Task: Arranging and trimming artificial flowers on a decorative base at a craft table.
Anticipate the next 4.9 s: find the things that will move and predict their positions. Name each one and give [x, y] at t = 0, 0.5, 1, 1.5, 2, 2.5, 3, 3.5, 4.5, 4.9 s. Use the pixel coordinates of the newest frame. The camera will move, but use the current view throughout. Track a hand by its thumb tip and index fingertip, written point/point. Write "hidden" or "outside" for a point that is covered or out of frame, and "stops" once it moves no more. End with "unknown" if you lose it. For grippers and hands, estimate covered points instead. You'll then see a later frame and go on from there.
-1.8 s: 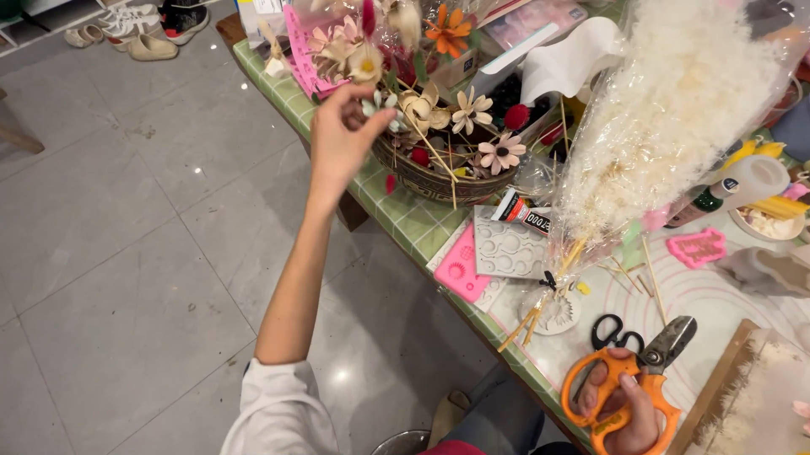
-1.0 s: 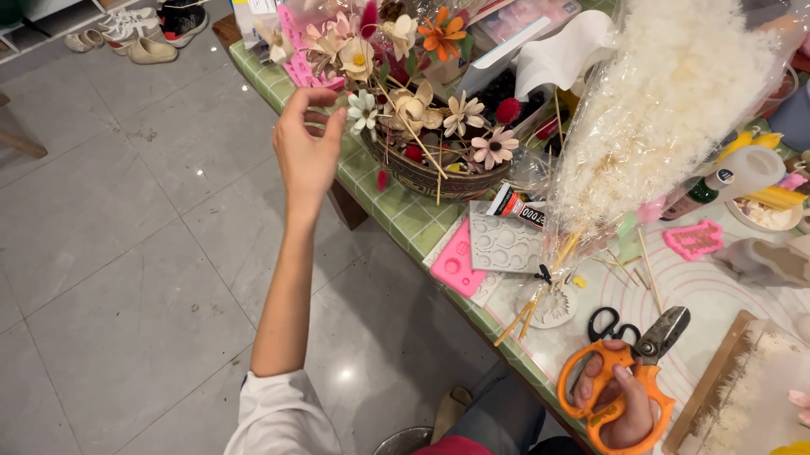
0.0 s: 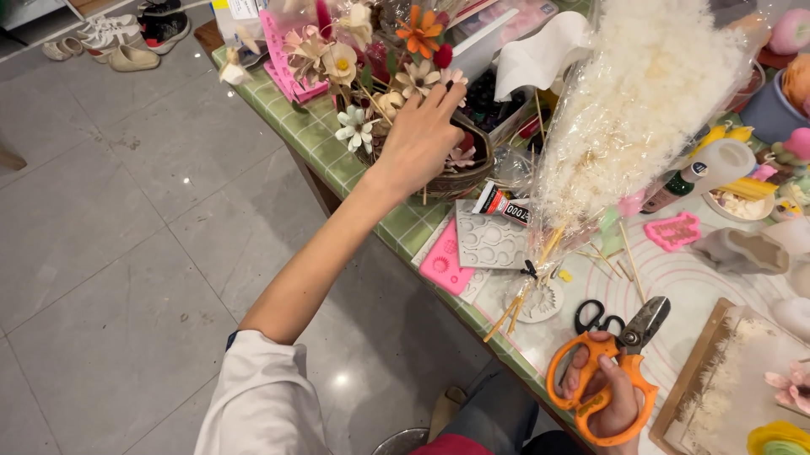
orange-handled pruning shears: [611, 369] [612, 372] [607, 366] [601, 344] [613, 359] [658, 409] stops
pale pink artificial daisy: [453, 82] [448, 86] [522, 183] [582, 291] [660, 437] outside outside outside outside outside
left hand: [442, 148]/[454, 145] [443, 129]/[444, 124] [484, 173]/[496, 176] [542, 273]/[558, 281] [612, 406]/[636, 427] outside outside outside [660, 422]/[665, 410] [652, 413]/[654, 405]
right hand: [607, 360]/[597, 335] [607, 363]/[598, 337] [605, 355]/[593, 331] [579, 348]/[617, 323] [602, 369]/[631, 367] outside outside outside outside outside

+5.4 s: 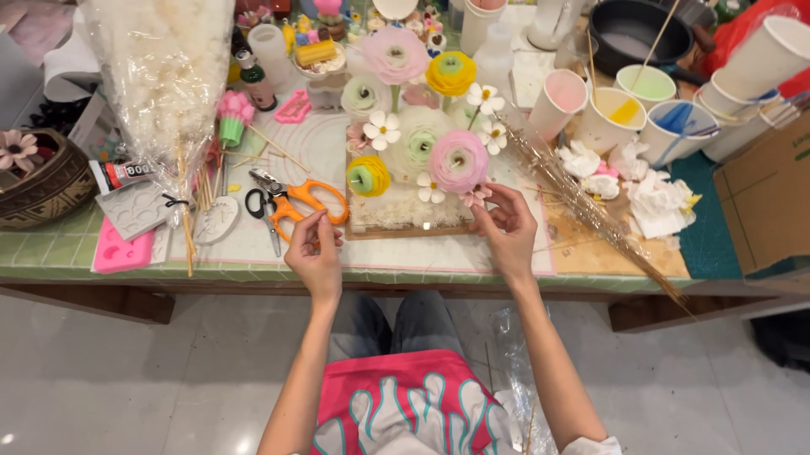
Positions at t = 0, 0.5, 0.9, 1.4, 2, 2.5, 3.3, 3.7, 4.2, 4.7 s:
pale pink artificial daisy: [477, 196] [477, 195] [479, 196] [536, 205] [530, 209] [550, 203] [524, 206] [487, 189] [478, 194] [477, 197]
left hand: [324, 219]/[325, 211] [326, 219]/[327, 212] [326, 217]/[328, 210] [464, 219]/[462, 210] [482, 187]/[481, 182] [524, 225]/[515, 206] [485, 220]/[488, 202] [456, 211]/[454, 186] [462, 205]/[462, 197] [463, 201]/[460, 201]
right hand: [475, 209]/[487, 185] [475, 208]/[486, 184] [475, 208]/[488, 184] [540, 223]/[550, 204] [531, 227]/[541, 208] [561, 222]/[553, 208] [522, 221]/[527, 191] [480, 201]/[492, 168] [467, 202]/[480, 182] [488, 191]/[483, 182]

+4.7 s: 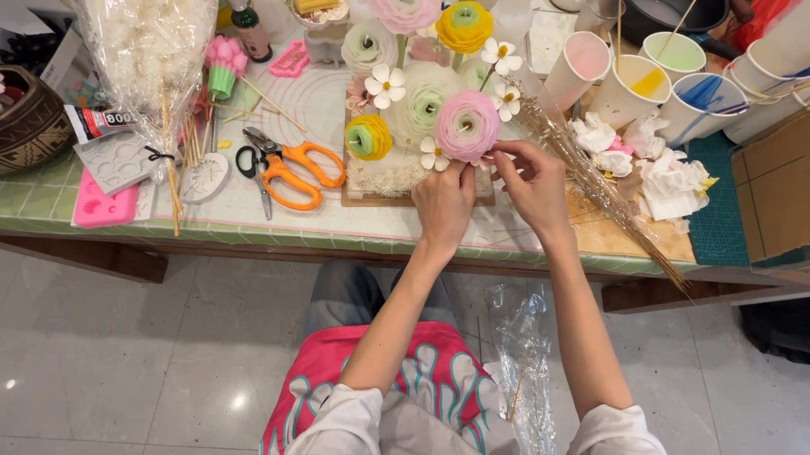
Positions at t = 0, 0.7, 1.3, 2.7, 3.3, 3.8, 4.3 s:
pale pink artificial daisy: [487, 159] [487, 158] [490, 157] [508, 146] [502, 147] hidden hidden
left hand: [471, 163]/[468, 163] [467, 172]/[467, 158] [465, 173]/[466, 158] [472, 177]/[473, 152] [472, 172]/[471, 154] [470, 173]/[471, 152] [443, 173]/[440, 149]
right hand: [499, 153]/[495, 144] [485, 161]/[490, 141] [483, 160]/[491, 145] [511, 158]/[522, 131] [492, 148]/[503, 121] stops

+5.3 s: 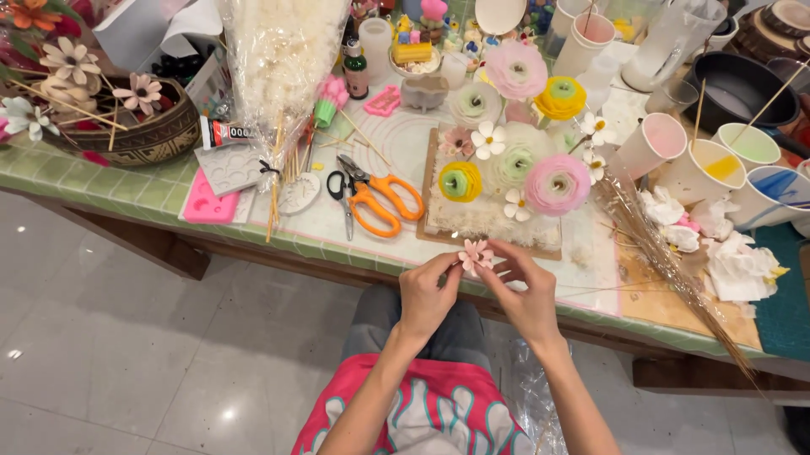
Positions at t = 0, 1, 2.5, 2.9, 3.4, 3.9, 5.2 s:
pale pink artificial daisy: [476, 257] [458, 241] [408, 116] stops
cellophane-wrapped bunch of white plumes: [283, 70] [283, 70] [283, 70] [272, 82] [285, 92] [285, 98] [311, 128]
left hand: [459, 263]/[459, 253] [434, 233]/[443, 224] [248, 144]/[248, 138] [277, 156]/[265, 158] [297, 152]/[299, 156] [300, 187]/[283, 156] [307, 188]/[313, 186]
right hand: [481, 269]/[493, 239] [552, 276]/[558, 255] [379, 204]/[380, 176] [337, 191]/[350, 166] [306, 184]/[291, 188] [310, 194]/[297, 192] [319, 202]/[312, 197]

